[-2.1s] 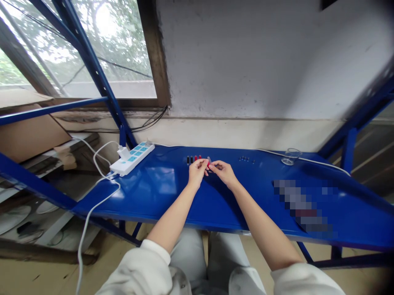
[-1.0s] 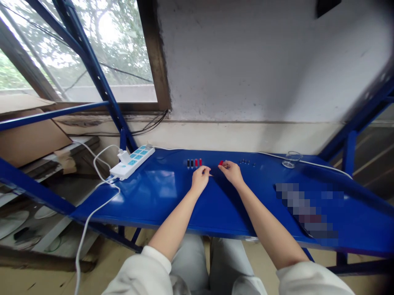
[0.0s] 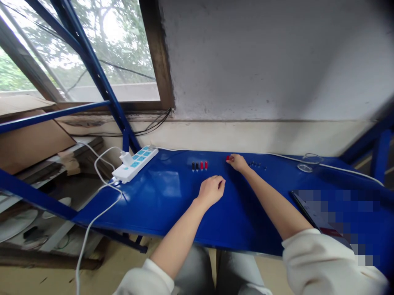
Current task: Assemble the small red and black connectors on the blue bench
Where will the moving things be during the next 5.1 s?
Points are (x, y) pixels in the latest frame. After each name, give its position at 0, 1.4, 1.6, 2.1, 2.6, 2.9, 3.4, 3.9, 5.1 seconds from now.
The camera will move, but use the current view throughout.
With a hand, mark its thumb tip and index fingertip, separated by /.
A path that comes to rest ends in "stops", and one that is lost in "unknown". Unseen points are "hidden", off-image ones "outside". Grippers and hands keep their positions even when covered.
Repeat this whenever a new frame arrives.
red connector body: (206, 166) hidden hidden hidden (221, 170) (222, 171) (218, 170) (218, 178) (228, 161)
clear plastic sleeve: hidden hidden hidden hidden hidden hidden (234, 166) (220, 173) hidden
left hand: (224, 181)/(225, 184) (213, 174)/(207, 158) (213, 174)/(206, 158) (210, 172)/(207, 160) (216, 170)/(217, 167) (217, 170)/(216, 168) (214, 169)/(213, 167) (217, 170)/(218, 171) (218, 180)/(222, 177)
right hand: (228, 162)/(229, 162) (227, 166)/(230, 168) (222, 171)/(223, 174) (222, 174)/(222, 178) (228, 166)/(228, 174) (230, 165)/(229, 176) (241, 162)/(236, 171) (219, 178)/(220, 181) (228, 164)/(230, 166)

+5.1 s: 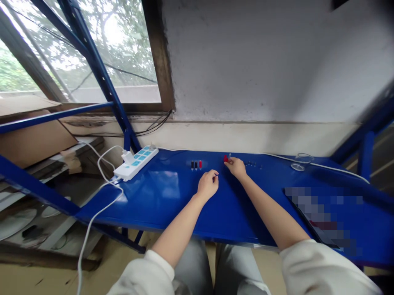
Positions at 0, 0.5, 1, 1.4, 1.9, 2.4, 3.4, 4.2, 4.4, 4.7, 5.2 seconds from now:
red connector body: (201, 165) (201, 165) (201, 165) (202, 166) (203, 167) (220, 169) (218, 172) (216, 177) (217, 176) (222, 172) (226, 165)
left hand: (216, 178)/(219, 175) (217, 178)/(220, 175) (216, 177)/(219, 174) (206, 172)/(201, 158) (202, 168)/(204, 164) (215, 169)/(215, 168) (214, 167)/(213, 169) (215, 170)/(215, 173) (215, 171)/(216, 173) (213, 175)/(215, 173) (213, 174)/(216, 173)
right hand: (226, 163)/(227, 165) (225, 164)/(227, 165) (227, 164)/(229, 167) (228, 166)/(231, 167) (220, 170)/(220, 173) (226, 163)/(226, 173) (223, 164)/(224, 170) (214, 177)/(216, 179) (213, 179)/(215, 180) (221, 174)/(222, 176) (226, 168)/(227, 169)

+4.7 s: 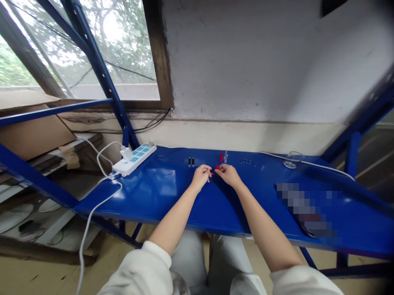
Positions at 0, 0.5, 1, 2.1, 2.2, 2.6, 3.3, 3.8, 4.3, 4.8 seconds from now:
red connector body: (217, 168) (221, 161) stops
black connector body: (193, 161) (193, 161) (193, 161) (193, 161) (193, 161) (193, 161) (193, 161) (198, 162) (203, 163) (215, 164)
left hand: (209, 171)/(211, 169) (209, 170)/(211, 169) (212, 169)/(213, 169) (212, 169)/(213, 170) (212, 169)/(213, 170) (212, 169)/(212, 170) (203, 169)/(202, 162) (198, 167)/(193, 156) (200, 165)/(203, 162) (210, 166)/(211, 163)
right hand: (217, 170)/(218, 172) (222, 164)/(223, 166) (221, 164)/(222, 166) (223, 165)/(227, 168) (223, 165)/(227, 168) (223, 164)/(227, 167) (225, 167)/(228, 170) (215, 169)/(217, 175) (215, 167)/(217, 173) (221, 161)/(220, 172)

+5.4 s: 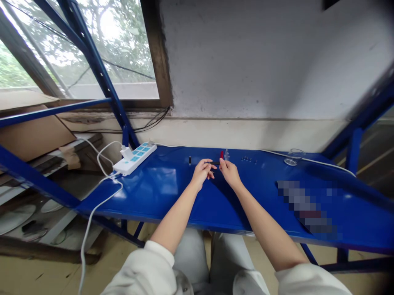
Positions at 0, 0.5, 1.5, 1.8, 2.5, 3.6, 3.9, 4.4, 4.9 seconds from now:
black connector body: (215, 162) (215, 166) (211, 168) (212, 169) (226, 163) (222, 163) stops
clear plastic sleeve: hidden hidden (213, 160) (215, 164) hidden (226, 162) stops
left hand: (213, 164)/(212, 161) (212, 162)/(212, 163) (211, 161)/(210, 163) (211, 163)/(214, 165) (211, 170)/(214, 168) (212, 169)/(214, 168) (200, 162)/(189, 152) (200, 163)/(188, 158) (199, 158)/(198, 160)
right hand: (221, 159)/(221, 170) (220, 160)/(220, 170) (213, 168)/(213, 169) (211, 171)/(214, 173) (225, 167)/(227, 169) (225, 167)/(227, 167) (225, 166)/(227, 169) (225, 167)/(229, 167) (219, 163)/(221, 172)

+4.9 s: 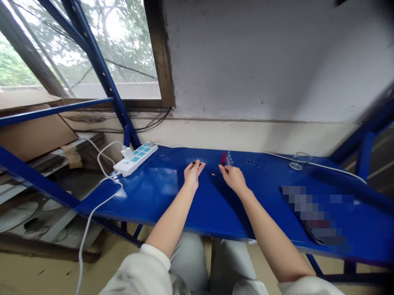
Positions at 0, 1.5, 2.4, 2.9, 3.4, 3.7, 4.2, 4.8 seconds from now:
black connector body: (195, 163) (203, 162) (205, 164) (204, 163) (208, 163) (205, 165) (205, 164) (223, 169)
clear plastic sleeve: hidden hidden (210, 168) (209, 167) (214, 167) (215, 168) (222, 170) (230, 169)
left hand: (200, 160)/(199, 162) (206, 163)/(204, 161) (203, 162)/(198, 160) (201, 159)/(197, 161) (207, 160)/(206, 160) (211, 163)/(210, 163) (209, 160)/(208, 161) (225, 172)/(223, 173)
right hand: (221, 166)/(223, 175) (214, 168)/(214, 170) (211, 169)/(214, 172) (211, 170)/(213, 171) (215, 170)/(213, 167) (216, 170)/(214, 168) (227, 176)/(228, 176) (230, 175)/(231, 176)

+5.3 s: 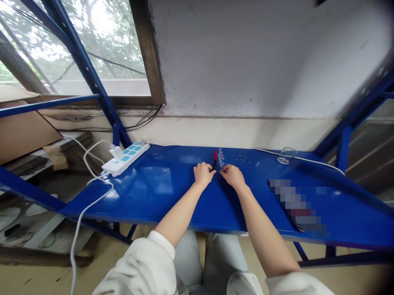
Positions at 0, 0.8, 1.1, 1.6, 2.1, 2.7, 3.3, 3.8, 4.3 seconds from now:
black connector body: (214, 166) (210, 159) (211, 159) (213, 159) (213, 162) (209, 163) (208, 165) (178, 158) (180, 160)
left hand: (217, 171)/(213, 172) (211, 159)/(211, 157) (212, 160)/(212, 158) (215, 162)/(216, 158) (216, 163)/(215, 161) (212, 160)/(212, 161) (215, 166)/(213, 168) (181, 160)/(179, 163) (181, 164)/(180, 166)
right hand: (221, 172)/(223, 172) (217, 170)/(218, 170) (217, 171)/(218, 172) (217, 169)/(219, 170) (217, 167)/(218, 169) (214, 168)/(216, 169) (215, 168)/(216, 171) (212, 168)/(210, 166) (217, 168)/(216, 168)

